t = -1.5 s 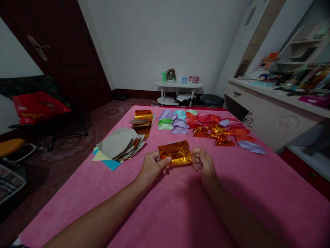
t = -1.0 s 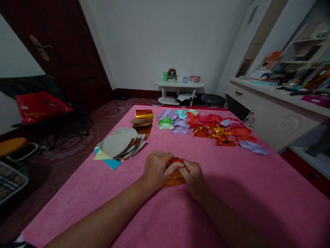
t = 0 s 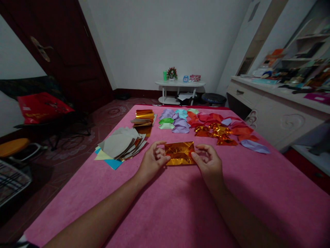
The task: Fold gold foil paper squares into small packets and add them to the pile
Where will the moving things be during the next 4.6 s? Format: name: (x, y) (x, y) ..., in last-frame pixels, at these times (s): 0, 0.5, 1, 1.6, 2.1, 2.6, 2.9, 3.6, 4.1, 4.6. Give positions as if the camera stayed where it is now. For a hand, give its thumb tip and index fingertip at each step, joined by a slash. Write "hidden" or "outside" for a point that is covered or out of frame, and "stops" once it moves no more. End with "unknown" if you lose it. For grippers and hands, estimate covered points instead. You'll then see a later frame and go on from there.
left hand: (171, 157)/(165, 144) (171, 158)/(167, 144) (168, 157)/(167, 144) (168, 161)/(171, 156) (168, 164)/(173, 155) (165, 165)/(173, 167) (162, 164)/(170, 168) (167, 159)/(169, 152) (175, 167)/(181, 166) (169, 164)/(172, 160)
right hand: (193, 152)/(197, 149) (192, 154)/(194, 156) (190, 158)/(189, 157) (188, 160)/(187, 161) (189, 166)/(187, 168) (185, 164)/(187, 168) (189, 156)/(186, 159) (186, 160)/(187, 166) (187, 161)/(182, 162) (184, 164)/(181, 166)

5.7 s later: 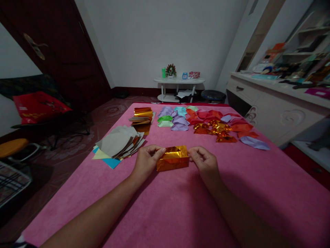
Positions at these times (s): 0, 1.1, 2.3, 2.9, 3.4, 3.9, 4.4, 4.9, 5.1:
gold foil paper sheet with gray backing: (173, 158) (178, 155) (177, 160) (177, 158) (178, 160) (178, 157) (179, 158) (178, 159) (179, 165)
left hand: (166, 150)/(165, 155) (166, 150)/(162, 148) (171, 159)/(172, 148) (171, 158)/(173, 154) (175, 161)/(176, 157) (172, 158)/(175, 158) (169, 155)/(171, 157) (169, 155)/(165, 154) (174, 160)/(175, 161)
right hand: (190, 151)/(190, 156) (191, 150)/(196, 151) (183, 159)/(182, 148) (184, 157)/(183, 151) (184, 159)/(182, 156) (184, 157)/(185, 148) (188, 154)/(191, 153) (188, 154)/(191, 153) (182, 159)/(184, 160)

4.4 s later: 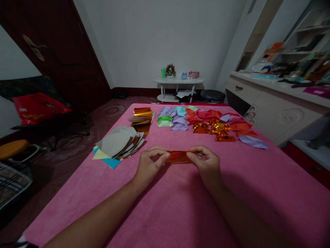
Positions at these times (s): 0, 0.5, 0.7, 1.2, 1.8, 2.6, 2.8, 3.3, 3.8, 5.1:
gold foil paper sheet with gray backing: (178, 157) (177, 158) (178, 164) (177, 166) (178, 167) (173, 156) (173, 157) (175, 156) (174, 160) (178, 158)
left hand: (169, 154)/(170, 156) (169, 155)/(165, 154) (174, 160)/(174, 161) (173, 161)/(172, 166) (168, 152)/(158, 163) (171, 157)/(170, 159) (172, 157)/(170, 163) (168, 151)/(167, 159) (170, 156)/(167, 148) (175, 167)/(174, 159)
right hand: (187, 153)/(190, 152) (187, 153)/(190, 153) (181, 159)/(183, 160) (182, 160)/(179, 164) (186, 154)/(188, 161) (189, 150)/(185, 160) (181, 157)/(182, 160) (182, 158)/(184, 163) (182, 156)/(187, 164) (189, 152)/(191, 161)

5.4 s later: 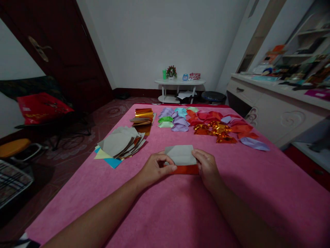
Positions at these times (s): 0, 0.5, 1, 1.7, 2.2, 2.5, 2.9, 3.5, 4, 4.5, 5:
gold foil paper sheet with gray backing: (182, 160) (183, 159) (183, 160) (180, 160) (178, 151) (174, 156) (175, 165) (174, 162) stops
left hand: (177, 168)/(174, 169) (179, 169)/(177, 171) (177, 168)/(177, 171) (174, 163)/(175, 156) (161, 146)/(172, 147) (171, 154)/(174, 153) (175, 159)/(173, 163) (170, 155)/(167, 148) (165, 157)/(165, 140) (163, 161)/(171, 164) (167, 164)/(165, 141)
right hand: (192, 152)/(191, 159) (196, 149)/(194, 158) (195, 149)/(197, 159) (189, 153)/(190, 158) (186, 155)/(187, 152) (181, 158)/(185, 159) (183, 157)/(183, 150) (185, 156)/(189, 153) (184, 159)/(181, 157) (192, 164)/(182, 162) (185, 163)/(184, 147)

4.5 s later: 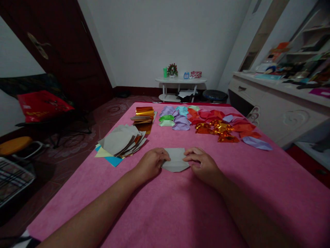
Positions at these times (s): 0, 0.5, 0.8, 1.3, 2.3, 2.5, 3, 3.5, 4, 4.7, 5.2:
gold foil paper sheet with gray backing: (175, 160) (175, 161) (174, 161) (177, 163) (175, 163) (174, 161) (175, 157) (173, 157) (176, 153) (176, 159) (173, 159)
left hand: (165, 159)/(172, 162) (168, 163)/(166, 140) (169, 163)/(167, 139) (171, 162)/(176, 154) (167, 163)/(176, 162) (161, 165)/(175, 164) (169, 159)/(170, 163) (169, 163)/(165, 142) (170, 157)/(166, 144) (175, 157)/(172, 156) (163, 145)/(161, 150)
right hand: (193, 163)/(183, 161) (186, 162)/(186, 146) (186, 157)/(187, 145) (190, 158)/(189, 146) (186, 174)/(184, 176) (185, 169)/(185, 173) (185, 158)/(187, 161) (183, 160)/(183, 152) (183, 154)/(190, 155) (179, 159)/(181, 163) (177, 165)/(185, 180)

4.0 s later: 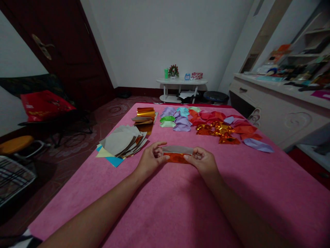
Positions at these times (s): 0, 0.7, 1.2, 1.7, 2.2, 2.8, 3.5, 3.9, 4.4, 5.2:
gold foil paper sheet with gray backing: (177, 154) (177, 160) (174, 160) (180, 157) (176, 163) stops
left hand: (171, 158)/(167, 145) (176, 158)/(173, 157) (164, 146)/(161, 151) (176, 166)/(182, 163) (174, 167)/(177, 172) (176, 177)/(179, 178) (177, 172)/(176, 175) (175, 172)/(173, 175) stops
right hand: (184, 155)/(191, 156) (180, 160)/(182, 165) (178, 166)/(185, 181) (181, 163)/(185, 175) (187, 166)/(182, 167) (188, 173)/(185, 174) (187, 174)/(186, 176) (186, 173)/(186, 175) stops

